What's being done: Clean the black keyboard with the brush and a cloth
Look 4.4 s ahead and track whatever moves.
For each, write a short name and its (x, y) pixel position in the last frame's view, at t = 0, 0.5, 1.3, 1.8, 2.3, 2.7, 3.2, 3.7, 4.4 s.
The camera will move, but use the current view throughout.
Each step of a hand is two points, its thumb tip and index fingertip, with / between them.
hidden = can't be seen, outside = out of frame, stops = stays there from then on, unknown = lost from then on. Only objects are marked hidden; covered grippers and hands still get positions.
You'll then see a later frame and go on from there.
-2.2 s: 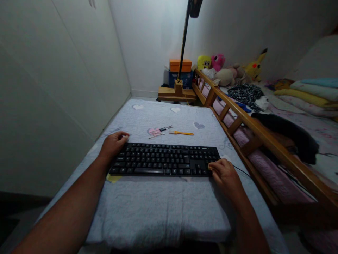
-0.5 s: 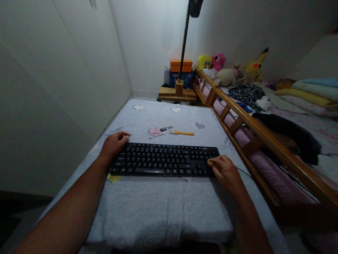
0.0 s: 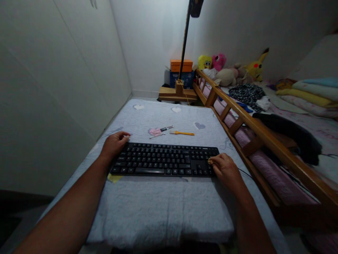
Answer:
small yellow cloth: (210, 162) (211, 162) (211, 162) (216, 161) (211, 161) (221, 162) (219, 151) (222, 159) (227, 174)
right hand: (213, 163)/(208, 162) (214, 162)/(209, 162) (214, 163)/(209, 162) (219, 162)/(214, 161) (214, 163)/(209, 162) (225, 163)/(219, 162) (221, 152)/(217, 152) (224, 159)/(219, 160) (228, 173)/(225, 178)

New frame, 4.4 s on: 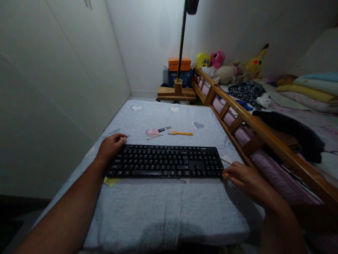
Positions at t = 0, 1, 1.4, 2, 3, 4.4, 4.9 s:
small yellow cloth: (225, 175) (216, 154) (215, 156) (220, 173) (208, 154) (215, 174) (211, 161)
right hand: (226, 174)/(223, 179) (217, 155)/(213, 156) (217, 156)/(212, 157) (222, 173)/(217, 175) (211, 154)/(207, 155) (216, 174)/(212, 176) (212, 161)/(209, 165)

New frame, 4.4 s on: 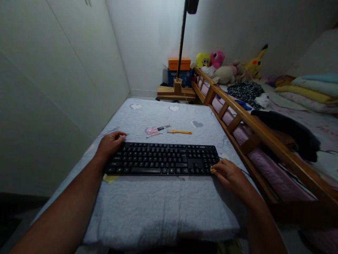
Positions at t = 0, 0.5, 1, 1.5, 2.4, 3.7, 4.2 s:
small yellow cloth: (213, 171) (209, 158) (202, 150) (202, 151) (206, 163) (198, 168) (191, 169)
right hand: (214, 170)/(210, 173) (210, 158)/(208, 162) (204, 151)/(200, 152) (204, 151)/(201, 152) (207, 164)/(203, 165) (200, 169)/(195, 170) (194, 170)/(189, 171)

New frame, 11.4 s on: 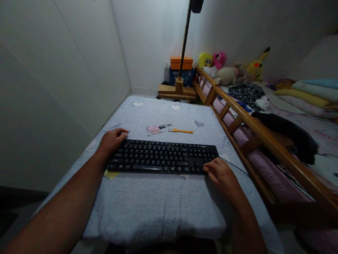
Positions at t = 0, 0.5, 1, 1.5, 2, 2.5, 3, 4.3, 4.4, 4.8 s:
small yellow cloth: (205, 169) (192, 169) (200, 169) (206, 169) (197, 164) (198, 170) (197, 165) (193, 167) (194, 168) (196, 169)
right hand: (208, 169)/(203, 170) (196, 169)/(190, 170) (203, 170)/(197, 170) (209, 170)/(204, 169) (200, 164)/(195, 164) (201, 170)/(196, 172) (199, 165)/(194, 167) (196, 169)/(190, 169) (197, 168)/(191, 169) (199, 169)/(194, 169)

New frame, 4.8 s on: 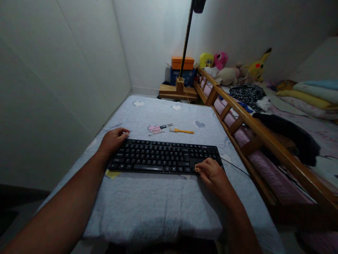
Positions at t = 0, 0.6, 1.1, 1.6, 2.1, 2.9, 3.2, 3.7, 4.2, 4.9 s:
small yellow cloth: (197, 169) (194, 170) (196, 169) (202, 169) (205, 168) (201, 170) (201, 170) stops
right hand: (200, 170)/(194, 170) (197, 170)/(192, 171) (200, 170)/(194, 170) (204, 169)/(199, 169) (208, 170)/(203, 169) (203, 170)/(199, 171) (204, 171)/(198, 171) (201, 170)/(196, 171) stops

